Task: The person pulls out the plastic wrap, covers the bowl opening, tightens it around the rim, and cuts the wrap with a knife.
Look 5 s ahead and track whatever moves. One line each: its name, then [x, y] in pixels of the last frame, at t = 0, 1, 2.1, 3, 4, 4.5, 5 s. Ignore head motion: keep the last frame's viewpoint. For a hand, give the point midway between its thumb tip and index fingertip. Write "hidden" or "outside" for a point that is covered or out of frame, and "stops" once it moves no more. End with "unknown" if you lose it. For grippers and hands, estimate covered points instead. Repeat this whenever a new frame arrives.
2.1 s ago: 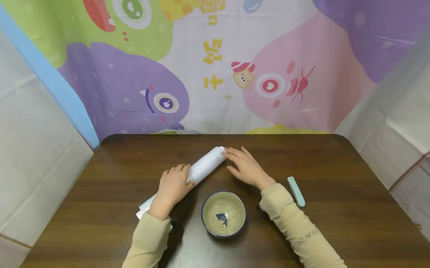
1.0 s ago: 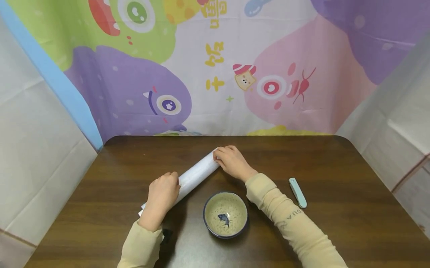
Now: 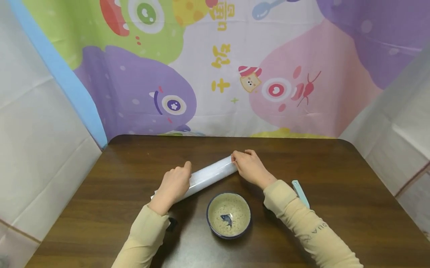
white plastic wrap roll: [200, 179] [223, 176] [228, 173] [230, 172] [235, 178] stops
left hand: [188, 172] [207, 162] [211, 166] [210, 169] [211, 165] [211, 167] [208, 182]
right hand: [231, 160] [253, 165] [258, 165] [258, 169] [265, 163] [268, 163] [272, 175]

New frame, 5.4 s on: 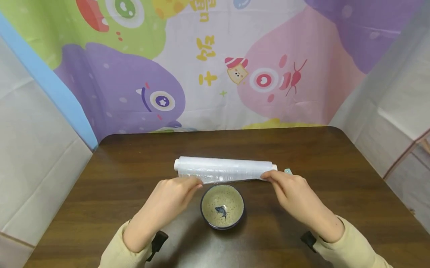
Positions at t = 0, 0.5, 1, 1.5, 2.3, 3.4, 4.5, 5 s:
left hand: [198, 185] [199, 194] [200, 212] [200, 223] [201, 221] [201, 210] [198, 196] [201, 194]
right hand: [262, 176] [263, 186] [261, 208] [256, 221] [246, 217] [240, 202] [237, 195] [235, 197]

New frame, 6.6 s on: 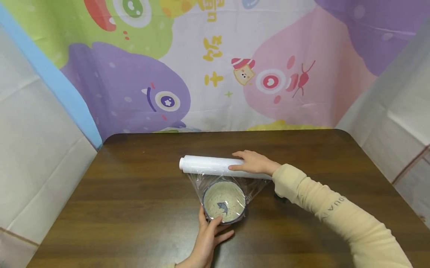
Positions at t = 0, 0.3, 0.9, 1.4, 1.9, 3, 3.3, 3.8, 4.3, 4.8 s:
white plastic wrap roll: [230, 167] [230, 166] [230, 169] [232, 173] [236, 173] [241, 176] [246, 178] [252, 182] [257, 185] [260, 188]
ceramic bowl with blue fish pattern: [224, 203] [224, 203] [223, 206] [224, 208] [224, 207] [223, 205] [221, 203] [220, 200] [218, 197] [217, 194]
left hand: [210, 206] [211, 205] [211, 209] [211, 211] [209, 209] [208, 203] [206, 200] [204, 196] [202, 192] [201, 187]
right hand: [228, 159] [227, 160] [228, 165] [230, 170] [235, 171] [240, 173] [245, 175] [249, 177] [253, 181] [256, 185]

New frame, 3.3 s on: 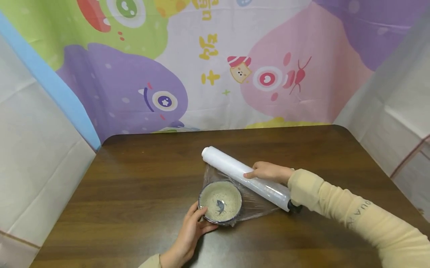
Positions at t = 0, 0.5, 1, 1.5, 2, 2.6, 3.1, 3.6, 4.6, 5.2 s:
white plastic wrap roll: [245, 176] [250, 180] [256, 183] [259, 186] [259, 187] [257, 190] stops
ceramic bowl with blue fish pattern: [220, 202] [219, 199] [217, 196] [215, 192] [214, 190] [211, 188] [211, 187] [212, 184] stops
left hand: [205, 199] [202, 195] [201, 192] [199, 186] [198, 183] [195, 179] [195, 176] stops
right hand: [244, 174] [248, 175] [252, 179] [254, 183] [254, 181] [253, 185] [253, 184] [250, 178] [250, 173] [250, 174]

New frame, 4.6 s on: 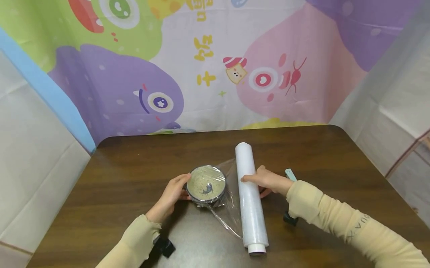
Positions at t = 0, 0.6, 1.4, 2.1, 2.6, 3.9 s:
mint green folding knife: [292, 176] [292, 176] [292, 176] [297, 185] [297, 185] [263, 173]
left hand: [190, 174] [189, 175] [200, 165] [234, 162] [242, 169] [246, 171]
right hand: [246, 175] [247, 175] [266, 166] [282, 171] [285, 182] [254, 166]

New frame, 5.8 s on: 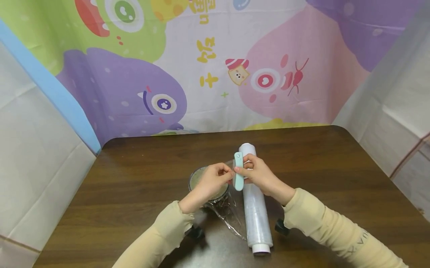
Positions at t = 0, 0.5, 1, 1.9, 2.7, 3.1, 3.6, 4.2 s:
mint green folding knife: [239, 171] [242, 174] [243, 175] [245, 173] [244, 185] [242, 182] [242, 173] [248, 159]
left hand: [231, 173] [225, 173] [225, 174] [223, 170] [223, 172] [221, 169] [218, 152] [217, 148]
right hand: [234, 165] [235, 168] [236, 170] [240, 176] [239, 187] [234, 183] [232, 168] [242, 155]

